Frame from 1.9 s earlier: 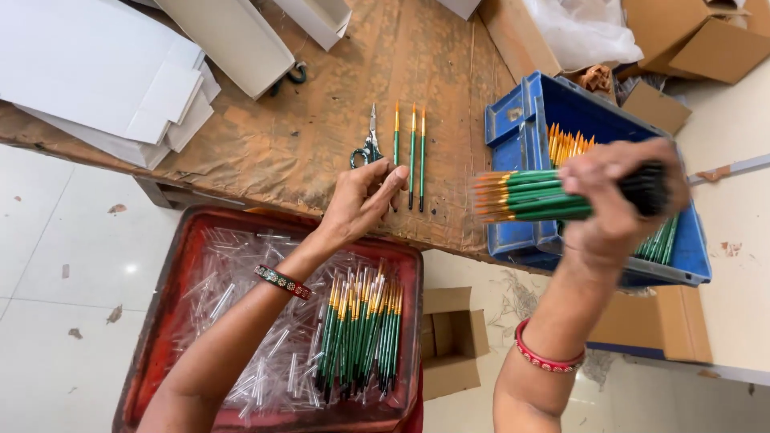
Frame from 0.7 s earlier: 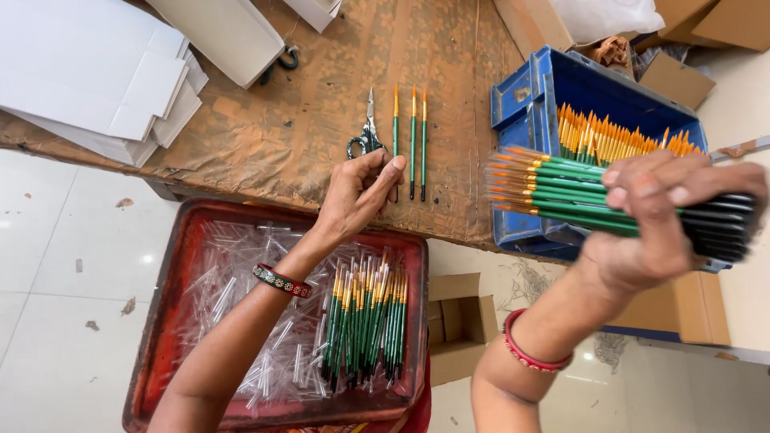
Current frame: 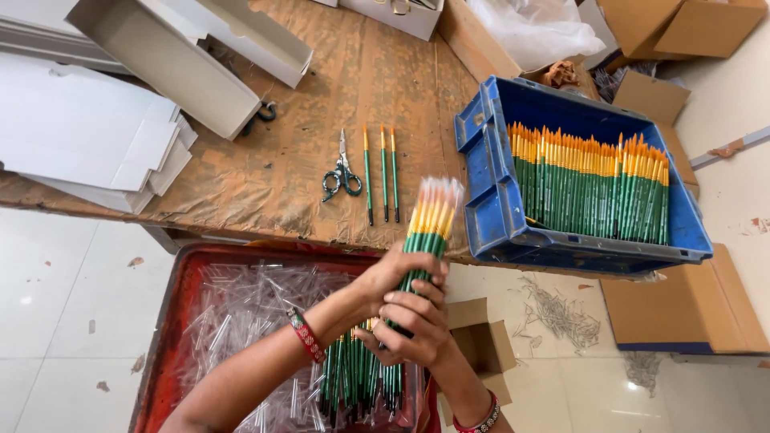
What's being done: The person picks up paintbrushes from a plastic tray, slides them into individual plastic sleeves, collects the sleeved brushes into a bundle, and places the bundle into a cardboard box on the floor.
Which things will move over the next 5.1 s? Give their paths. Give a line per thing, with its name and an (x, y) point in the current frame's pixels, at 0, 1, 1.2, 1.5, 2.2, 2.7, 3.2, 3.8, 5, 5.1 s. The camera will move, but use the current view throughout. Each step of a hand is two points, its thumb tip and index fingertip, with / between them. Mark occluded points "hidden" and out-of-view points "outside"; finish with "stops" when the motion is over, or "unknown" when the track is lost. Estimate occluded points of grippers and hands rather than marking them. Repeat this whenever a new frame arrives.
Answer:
bundle of sleeved green paintbrushes: (421, 259) (446, 187) (447, 187) (445, 188) (433, 185) (431, 183) (432, 182) (433, 180) (423, 185) (423, 186)
left hand: (440, 261)/(443, 259) (438, 197)/(432, 184) (434, 201)/(427, 190) (431, 202)/(423, 192) (431, 202)/(425, 180) (429, 199)/(426, 178) (430, 197)/(427, 177) (431, 197)/(428, 175) (432, 217)/(430, 179) (436, 226)/(435, 187)
right hand: (363, 331)/(380, 329) (410, 210)/(427, 186) (411, 215)/(430, 188) (410, 218)/(430, 190) (407, 215)/(425, 188) (408, 213)/(425, 189) (409, 211)/(425, 189) (410, 211)/(427, 189) (392, 225)/(407, 194) (391, 228)/(403, 201)

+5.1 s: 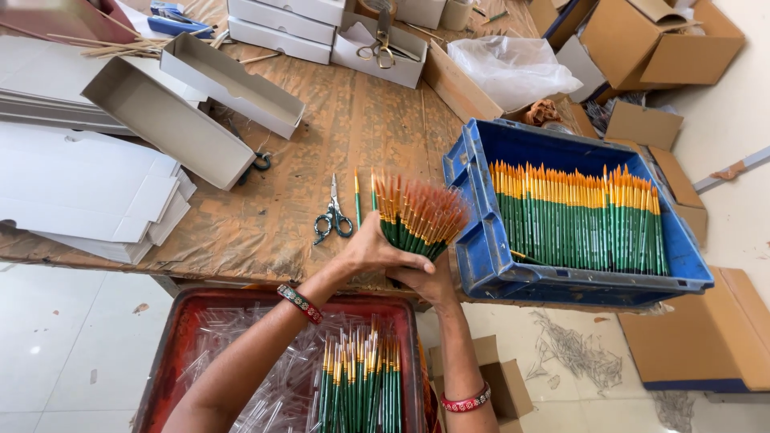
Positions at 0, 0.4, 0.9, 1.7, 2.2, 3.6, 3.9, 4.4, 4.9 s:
bundle of sleeved green paintbrushes: (415, 226) (438, 236) (498, 388) (445, 406) (426, 404) (462, 352) hidden hidden hidden
second bundle of sleeved green paintbrushes: (362, 385) (362, 385) (362, 385) (362, 385) (362, 385) (362, 385) (389, 382) (381, 385) (386, 398)
left hand: (428, 265)/(426, 227) (445, 267)/(438, 251) (506, 425)/(487, 387) outside outside outside (369, 382)/(347, 369) (387, 370)/(354, 356) (384, 414)/(367, 371)
right hand: (387, 269)/(398, 242) (391, 279)/(401, 262) (441, 431)/(447, 403) (424, 411)/(425, 414) (401, 399)/(402, 400) (439, 379)/(443, 355) (420, 387)/(428, 364) (399, 360)/(408, 345) (389, 422)/(395, 381)

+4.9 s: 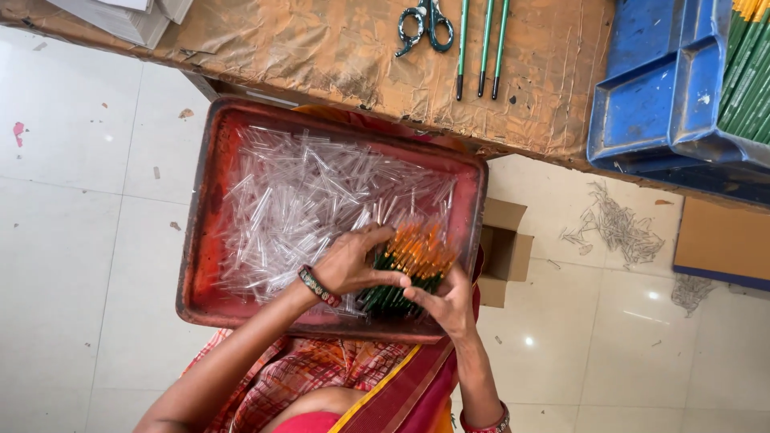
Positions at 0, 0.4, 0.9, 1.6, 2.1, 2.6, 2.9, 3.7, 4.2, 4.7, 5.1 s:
second bundle of sleeved green paintbrushes: (407, 267) (401, 311) (418, 316) (416, 268) (404, 275) (410, 256) (411, 247) (390, 260) (393, 262) (399, 261) (403, 267)
left hand: (402, 283)/(390, 234) (400, 343)/(391, 285) (413, 346)/(428, 284) (413, 261)/(421, 247) (409, 297)/(413, 269) (421, 255)/(418, 244) (397, 235)/(403, 232) (412, 264)/(403, 244) (409, 267)/(402, 249) (404, 271)/(404, 252) (405, 282)/(406, 267)
right hand: (406, 292)/(420, 251) (390, 329)/(395, 297) (407, 341)/(417, 300) (417, 274)/(425, 253) (403, 295)/(405, 273) (402, 269)/(405, 250) (423, 269)/(423, 253) (397, 271)/(398, 248) (407, 282)/(409, 252) (412, 270)/(410, 256) (416, 277)/(416, 259)

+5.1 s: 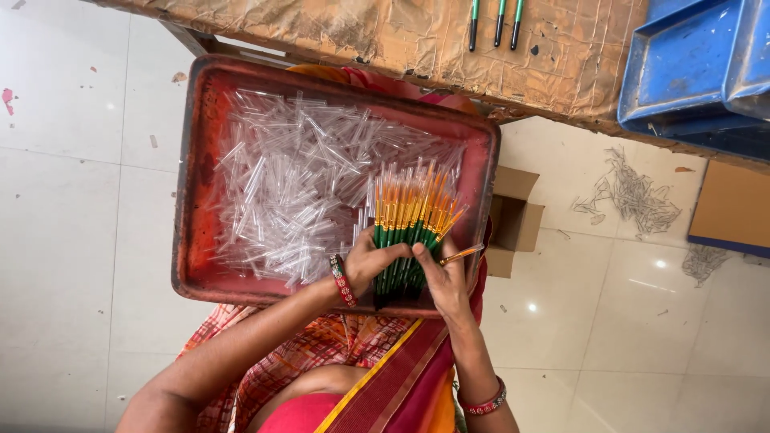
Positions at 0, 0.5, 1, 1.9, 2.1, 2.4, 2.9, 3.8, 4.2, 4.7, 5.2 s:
second bundle of sleeved green paintbrushes: (407, 235) (426, 221) outside (682, 65) (628, 141) hidden outside (710, 21) (691, 2) (429, 231) (427, 212)
single green paintbrush: hidden hidden (432, 296) (432, 296) (432, 296) (432, 296) (432, 296) (432, 296) (432, 296) (425, 258) (419, 228)
left hand: (408, 250)/(409, 235) (460, 289)/(429, 190) outside (709, 67)/outside (612, 168)/(687, 127) (542, 84)/(585, 120) (526, 296)/(520, 281) (508, 284)/(503, 269) (506, 258)/(502, 253) (452, 198)/(461, 215) (451, 215)/(454, 174)
right hand: (421, 244)/(420, 226) (402, 246)/(425, 198) outside (589, 138)/(660, 145) (476, 233)/(492, 238) unknown

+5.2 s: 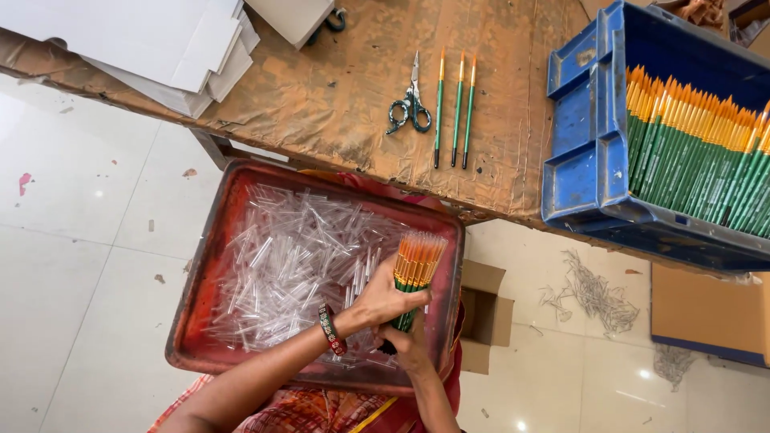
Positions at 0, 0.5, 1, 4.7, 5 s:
second bundle of sleeved green paintbrushes: (407, 292) (425, 295) (433, 302) (454, 313) (454, 313)
bunch of unsleeved green paintbrushes: hidden hidden hidden outside (755, 163)
single green paintbrush: (398, 296) (396, 282) (399, 285) (366, 292) (366, 292)
left hand: (426, 294)/(428, 261) (407, 264)/(411, 258) (407, 258)/(406, 255) (406, 378)/(403, 380) (409, 355)/(413, 354)
right hand: (381, 323)/(383, 307) (391, 317)/(395, 311) (391, 318)/(402, 315) outside (712, 167)/outside

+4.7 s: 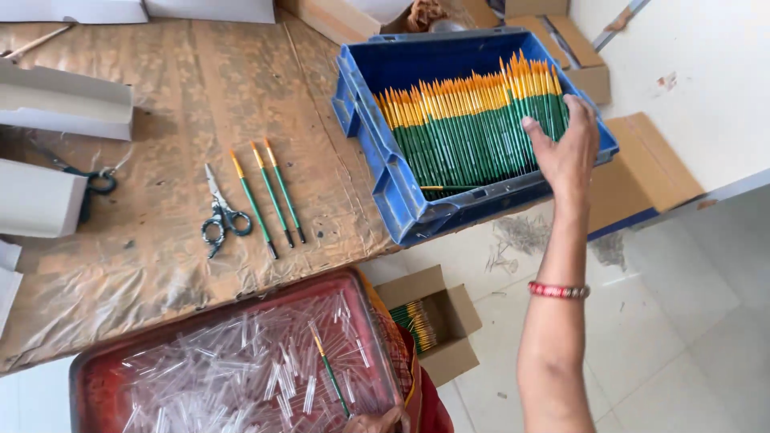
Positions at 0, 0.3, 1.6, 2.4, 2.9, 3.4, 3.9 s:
bunch of unsleeved green paintbrushes: (541, 108) (514, 89) (448, 50) (279, 212) (373, 365) (349, 386) (410, 386)
left hand: (399, 420)/(399, 423) (391, 397)/(395, 392) outside/(383, 430) outside outside/(361, 427) outside/(331, 423) (299, 372)/(285, 385)
right hand: (537, 114)/(572, 95) (489, 110)/(541, 81) (454, 79)/(471, 50) (254, 250)/(262, 247) (335, 400)/(340, 381) (329, 399)/(336, 384) (365, 391)/(375, 380)

